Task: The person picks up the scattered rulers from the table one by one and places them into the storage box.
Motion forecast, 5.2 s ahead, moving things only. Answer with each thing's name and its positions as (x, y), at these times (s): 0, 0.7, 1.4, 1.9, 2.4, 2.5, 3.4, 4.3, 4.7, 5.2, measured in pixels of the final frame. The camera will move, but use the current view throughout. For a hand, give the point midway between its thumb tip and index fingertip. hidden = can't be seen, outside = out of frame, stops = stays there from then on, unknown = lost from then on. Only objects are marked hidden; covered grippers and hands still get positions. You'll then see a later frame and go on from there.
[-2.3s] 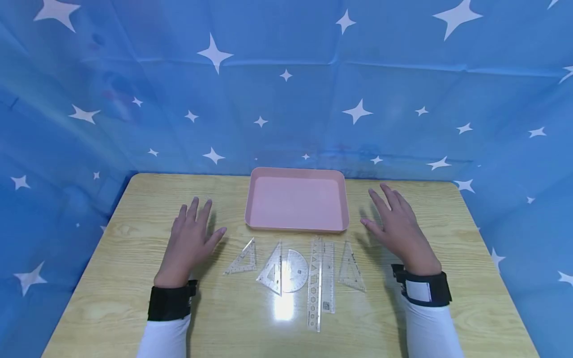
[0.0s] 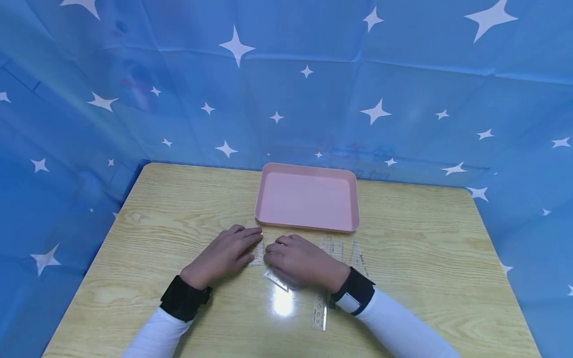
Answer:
small clear isosceles set square: (256, 255) (252, 254) (246, 252) (245, 255) (247, 253) (246, 252) (244, 248) (245, 248) stops
left hand: (258, 245) (250, 245) (244, 248) (245, 247) (243, 247) (242, 247) (241, 249) (241, 249) (240, 245) (240, 240)
right hand: (267, 262) (263, 265) (252, 279) (251, 282) (249, 278) (250, 277) (254, 266) (253, 254) (250, 249) (252, 243)

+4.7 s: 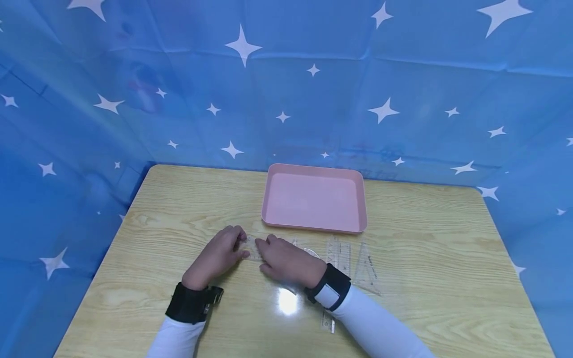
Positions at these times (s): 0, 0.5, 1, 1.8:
small clear isosceles set square: (252, 248) (254, 246) (255, 244) (264, 234)
left hand: (247, 247) (247, 242) (254, 237) (263, 230)
right hand: (257, 251) (259, 245) (263, 242) (275, 229)

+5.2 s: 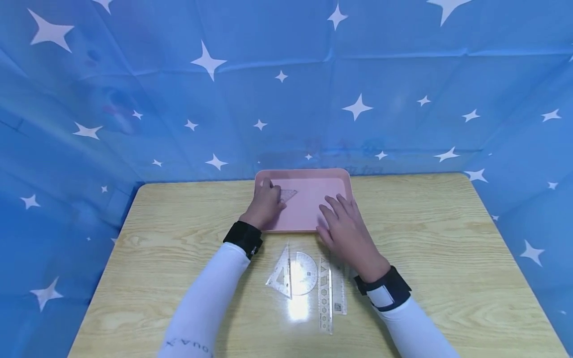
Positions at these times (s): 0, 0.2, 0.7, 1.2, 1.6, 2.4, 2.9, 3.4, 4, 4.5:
clear 30-60 degree set square: (281, 275) (281, 275) (281, 275) (281, 275) (281, 275) (281, 275) (282, 274) (276, 273) (271, 268) (271, 266)
left hand: (282, 200) (282, 200) (287, 201) (289, 209) (291, 223) (282, 262) (282, 272) (276, 268) (272, 269) (271, 267)
right hand: (319, 214) (321, 217) (317, 224) (307, 235) (303, 243) (289, 253) (283, 255) stops

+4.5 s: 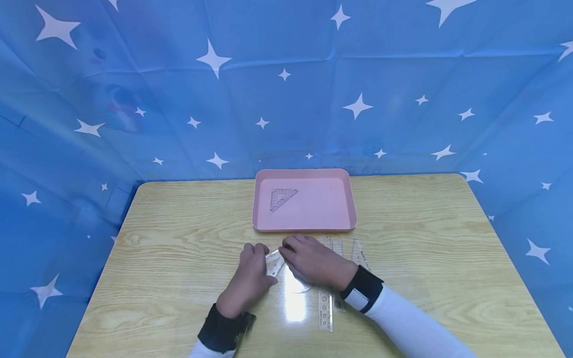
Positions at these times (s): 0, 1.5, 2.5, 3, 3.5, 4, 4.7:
clear 30-60 degree set square: (273, 264) (273, 263) (272, 260) (271, 258) (271, 253) (272, 249) (277, 235)
left hand: (272, 265) (272, 264) (268, 256) (267, 251) (268, 244) (267, 239) (275, 233)
right hand: (281, 254) (278, 249) (282, 246) (282, 244) (281, 241) (279, 241) (284, 230)

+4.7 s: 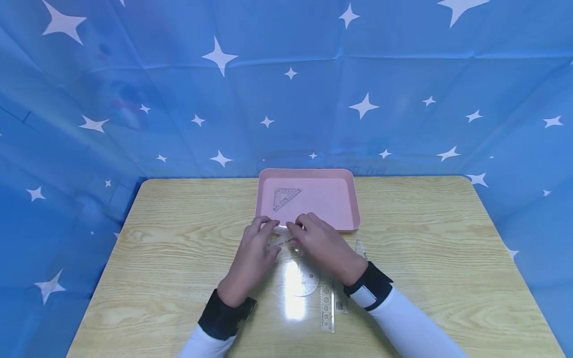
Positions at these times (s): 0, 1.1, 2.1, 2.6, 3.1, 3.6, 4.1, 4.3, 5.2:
clear 30-60 degree set square: (281, 237) (292, 204) (289, 193) (293, 191) (294, 190) (289, 194) stops
left hand: (279, 234) (288, 204) (284, 192) (287, 197) (292, 195) (299, 204) (308, 224) (309, 232) (315, 260)
right hand: (288, 231) (299, 203) (329, 214) (342, 217) (349, 224) (352, 231) (348, 238) (344, 242) (337, 250)

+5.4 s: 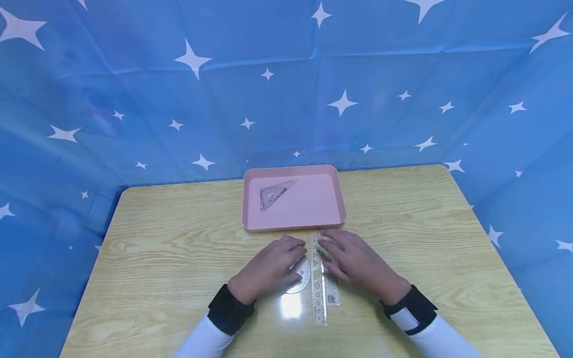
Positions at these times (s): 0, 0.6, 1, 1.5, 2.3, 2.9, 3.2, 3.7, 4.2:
clear semicircular protractor: (300, 273) (299, 274) (297, 275) (292, 268) (289, 255) stops
left hand: (302, 262) (299, 273) (297, 271) (290, 262) (286, 251) (287, 260) (285, 256) (286, 253) (286, 251)
right hand: (320, 251) (310, 269) (306, 277) (303, 279) (293, 268) (299, 254) (302, 254) (301, 250) (300, 244)

